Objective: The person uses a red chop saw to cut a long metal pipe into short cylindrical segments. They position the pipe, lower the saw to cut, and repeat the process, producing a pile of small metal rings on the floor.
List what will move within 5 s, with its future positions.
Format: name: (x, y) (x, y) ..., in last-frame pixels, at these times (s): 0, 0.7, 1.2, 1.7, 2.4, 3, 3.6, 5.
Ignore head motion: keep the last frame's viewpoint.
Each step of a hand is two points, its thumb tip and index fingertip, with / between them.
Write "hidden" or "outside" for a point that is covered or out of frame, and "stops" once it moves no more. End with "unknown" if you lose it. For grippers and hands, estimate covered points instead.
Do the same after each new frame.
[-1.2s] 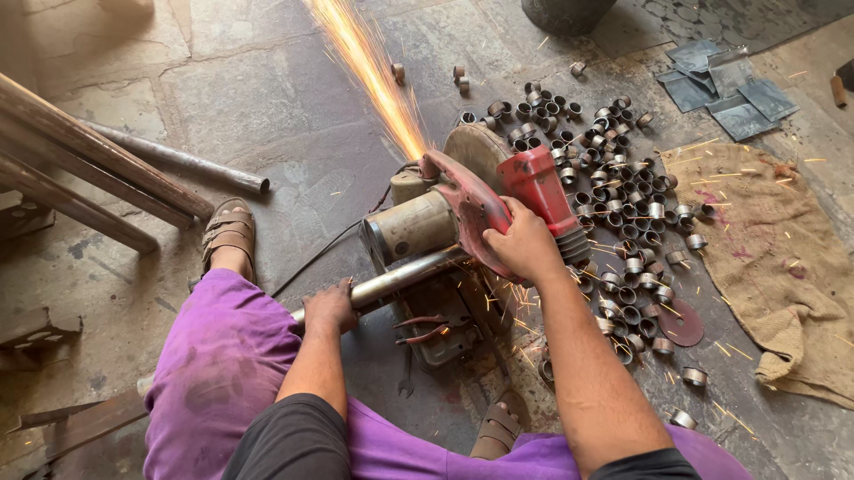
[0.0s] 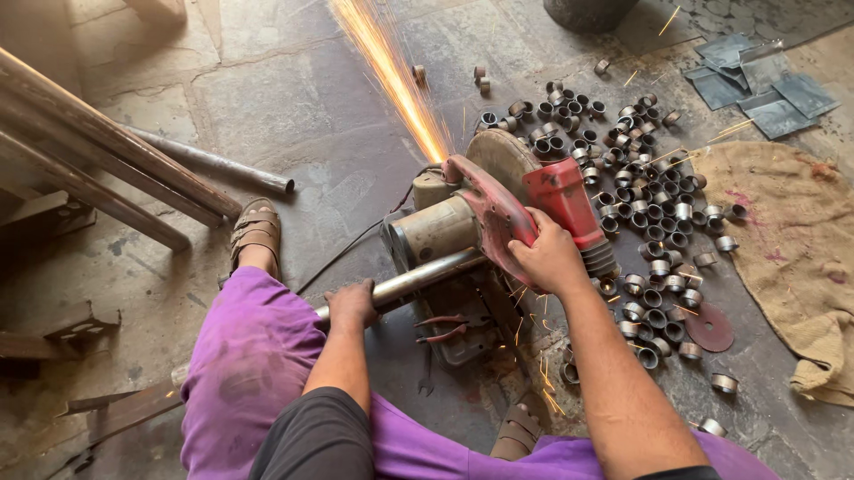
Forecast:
red chop saw: (490, 220) (490, 221) (492, 221) (485, 186) (484, 174) (480, 175) (483, 173) (487, 186)
left hand: (377, 318)/(371, 289) (380, 319)/(373, 286) (383, 321)/(374, 287) (371, 314)/(370, 288) (368, 321)/(381, 290) (348, 325)/(352, 291) (367, 325)/(381, 295) (394, 306)/(394, 274)
right hand: (512, 243)/(524, 211) (514, 247)/(526, 215) (518, 252)/(529, 221) (500, 177)/(504, 164) (491, 154)/(500, 141) (488, 153)/(493, 148) (491, 153)/(496, 145) (500, 171)/(504, 167)

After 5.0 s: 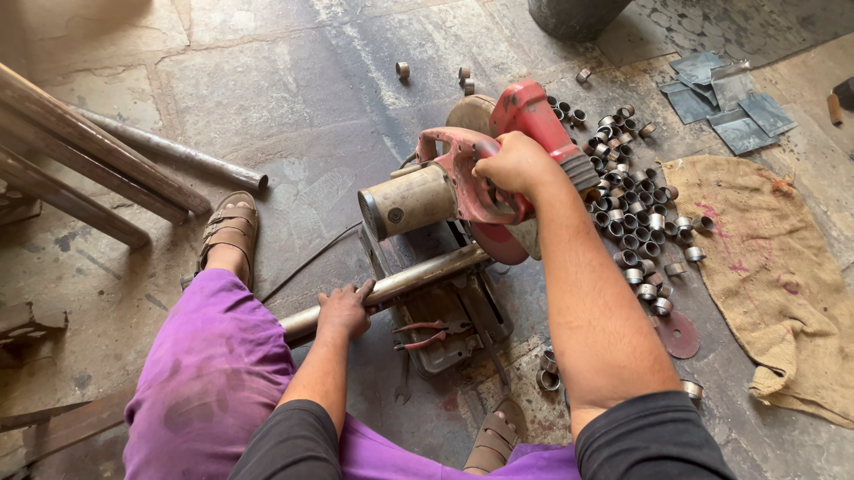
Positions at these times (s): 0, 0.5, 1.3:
right hand: (480, 174)/(484, 171) (482, 190)/(486, 184) (483, 192)/(489, 180)

